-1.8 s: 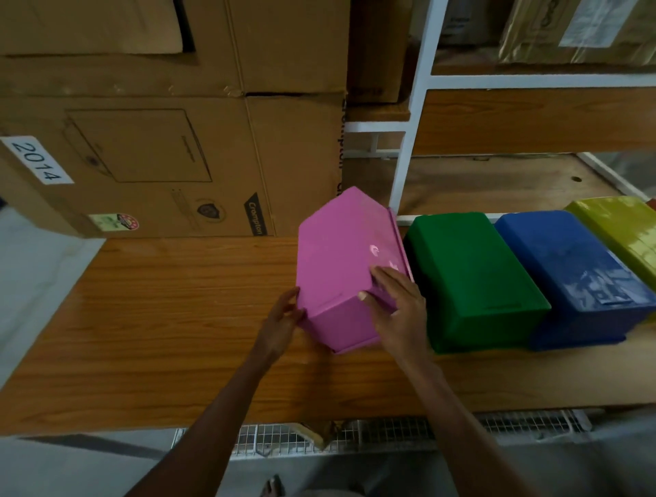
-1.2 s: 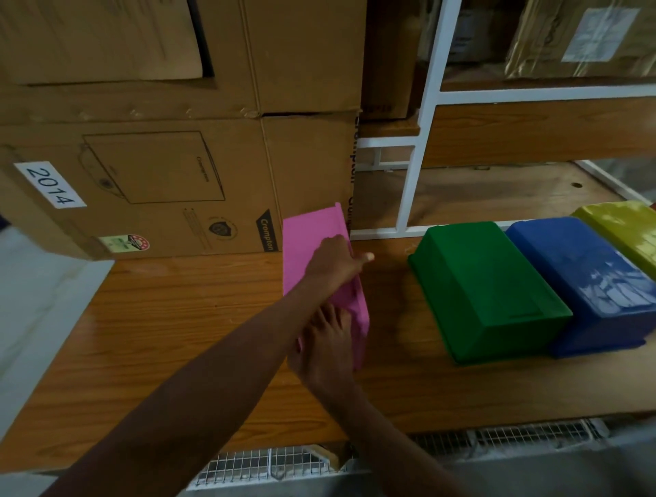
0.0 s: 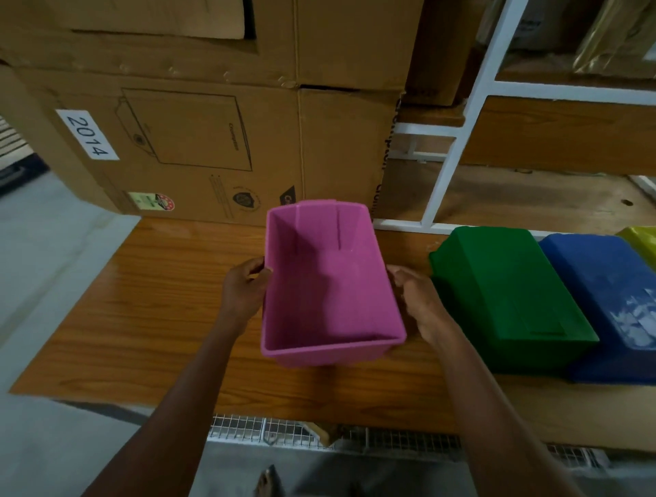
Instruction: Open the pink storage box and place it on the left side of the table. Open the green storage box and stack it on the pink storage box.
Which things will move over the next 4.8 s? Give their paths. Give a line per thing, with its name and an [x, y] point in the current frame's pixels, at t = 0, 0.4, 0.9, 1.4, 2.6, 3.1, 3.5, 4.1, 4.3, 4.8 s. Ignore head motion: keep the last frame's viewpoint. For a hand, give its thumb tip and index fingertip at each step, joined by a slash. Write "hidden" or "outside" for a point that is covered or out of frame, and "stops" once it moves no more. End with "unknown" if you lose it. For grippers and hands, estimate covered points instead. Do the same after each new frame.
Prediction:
pink storage box: [328, 284] [288, 287] [205, 287] [152, 272] [147, 264] stops
left hand: [266, 271]/[278, 263] [208, 276]/[215, 265] [87, 269]/[107, 257] [9, 270]/[27, 250] [20, 265]/[35, 247] [20, 264]/[43, 247] [21, 262]/[36, 245] [9, 245]/[24, 236] [6, 239]/[23, 229] [174, 311]/[184, 309]
right hand: [397, 271]/[384, 267] [329, 278]/[328, 269] [218, 284]/[222, 276] [144, 265]/[155, 257] [130, 261]/[151, 249] [133, 261]/[153, 250] [130, 261]/[151, 250] [126, 257]/[149, 246] [132, 265]/[149, 253] [259, 361]/[263, 354]

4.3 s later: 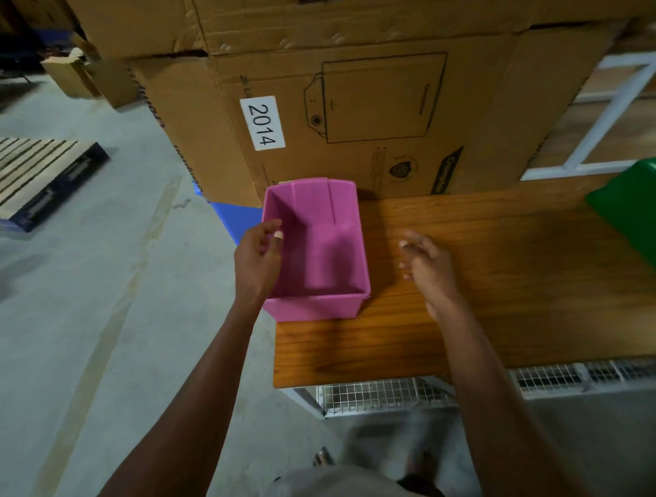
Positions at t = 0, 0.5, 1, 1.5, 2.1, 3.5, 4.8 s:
green storage box: [629, 205] [629, 205] [629, 205] [629, 205] [652, 229] [591, 218] [570, 239]
left hand: [275, 234]/[278, 223] [468, 276]/[483, 271] [596, 292]/[609, 293] outside outside outside [646, 219]/[642, 211]
right hand: [405, 240]/[406, 227] [572, 308]/[558, 303] outside outside outside outside outside

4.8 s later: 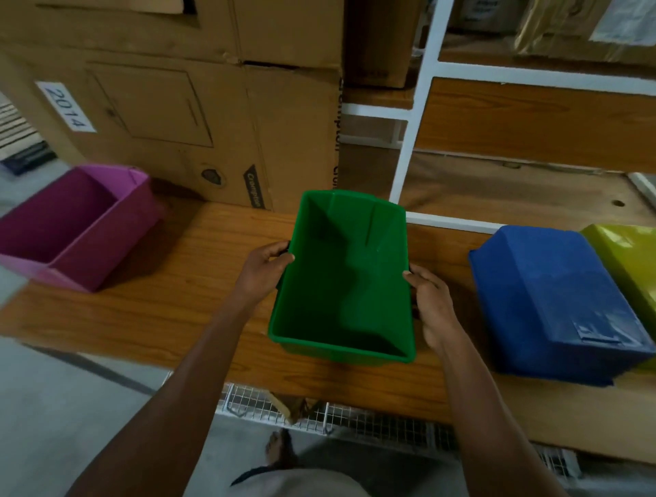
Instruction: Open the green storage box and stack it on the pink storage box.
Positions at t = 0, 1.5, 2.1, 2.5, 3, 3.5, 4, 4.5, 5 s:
green storage box: [345, 277] [68, 186] [47, 167] [10, 148] [4, 144] [11, 152] [62, 182] [83, 198] [93, 213]
left hand: [289, 255]/[300, 248] outside outside outside outside outside outside outside outside/[8, 183]
right hand: [409, 276]/[399, 268] [68, 161]/[88, 156] [32, 147]/[48, 141] outside outside outside/[3, 74] [36, 147]/[60, 146] [74, 168]/[94, 165] [89, 190]/[104, 187]

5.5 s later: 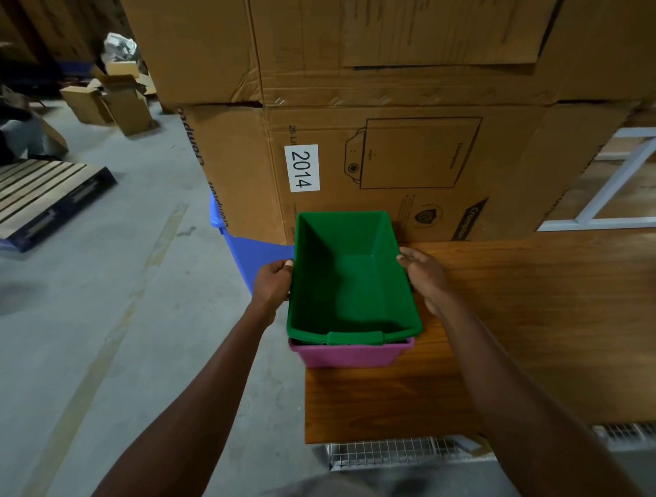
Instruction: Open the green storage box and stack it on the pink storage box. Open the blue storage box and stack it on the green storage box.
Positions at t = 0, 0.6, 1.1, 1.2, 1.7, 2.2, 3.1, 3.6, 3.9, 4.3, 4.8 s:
left hand: [288, 261]/[303, 266] [330, 250]/[331, 242] [497, 319]/[506, 328] [527, 337]/[537, 347] [621, 371]/[627, 380] outside outside outside outside outside outside
right hand: [400, 257]/[399, 249] [451, 270]/[445, 263] [564, 375]/[552, 368] [592, 397]/[581, 392] outside outside outside outside outside outside outside

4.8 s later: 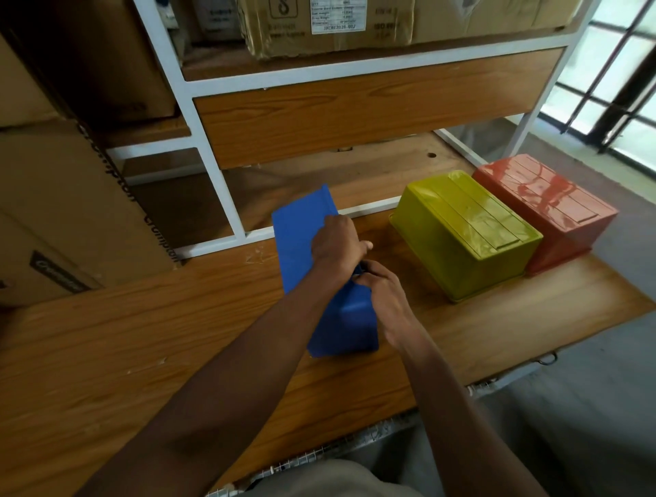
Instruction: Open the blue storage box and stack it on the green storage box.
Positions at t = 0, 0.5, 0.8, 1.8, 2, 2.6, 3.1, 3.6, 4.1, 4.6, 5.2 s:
blue storage box: [324, 273] [347, 268] [359, 288] [303, 304] [255, 327] [23, 458] outside outside outside outside outside
left hand: [367, 240]/[345, 231] [324, 233]/[316, 238] [310, 258]/[314, 265] [235, 314]/[241, 303] [170, 364]/[176, 349] outside outside outside outside outside outside
right hand: [357, 278]/[348, 263] [382, 265]/[373, 260] [400, 269]/[409, 257] [354, 274]/[347, 277] [299, 290]/[293, 295] [36, 418]/[33, 416] outside outside outside outside outside

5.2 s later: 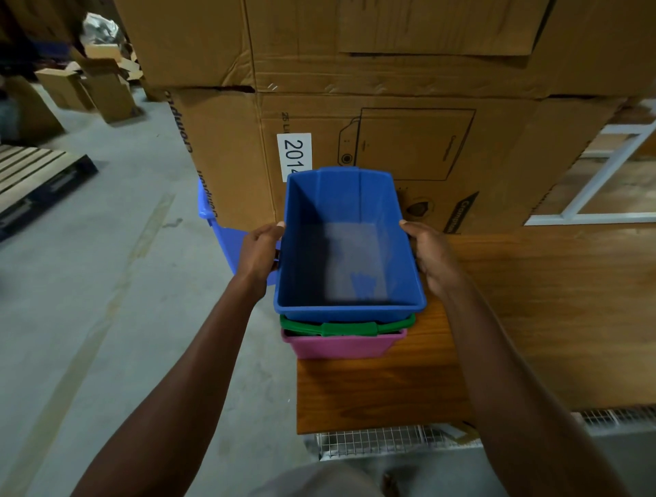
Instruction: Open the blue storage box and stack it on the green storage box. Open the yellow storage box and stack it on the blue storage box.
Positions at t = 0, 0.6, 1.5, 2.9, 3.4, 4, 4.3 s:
blue storage box: [346, 244] [346, 253] [349, 265] [349, 265] hidden hidden hidden
left hand: [281, 225]/[292, 228] [282, 231]/[293, 237] [278, 218]/[286, 218] [605, 336]/[616, 348] outside outside outside
right hand: [401, 222]/[392, 227] [398, 234]/[389, 243] [418, 234]/[412, 230] outside outside outside outside

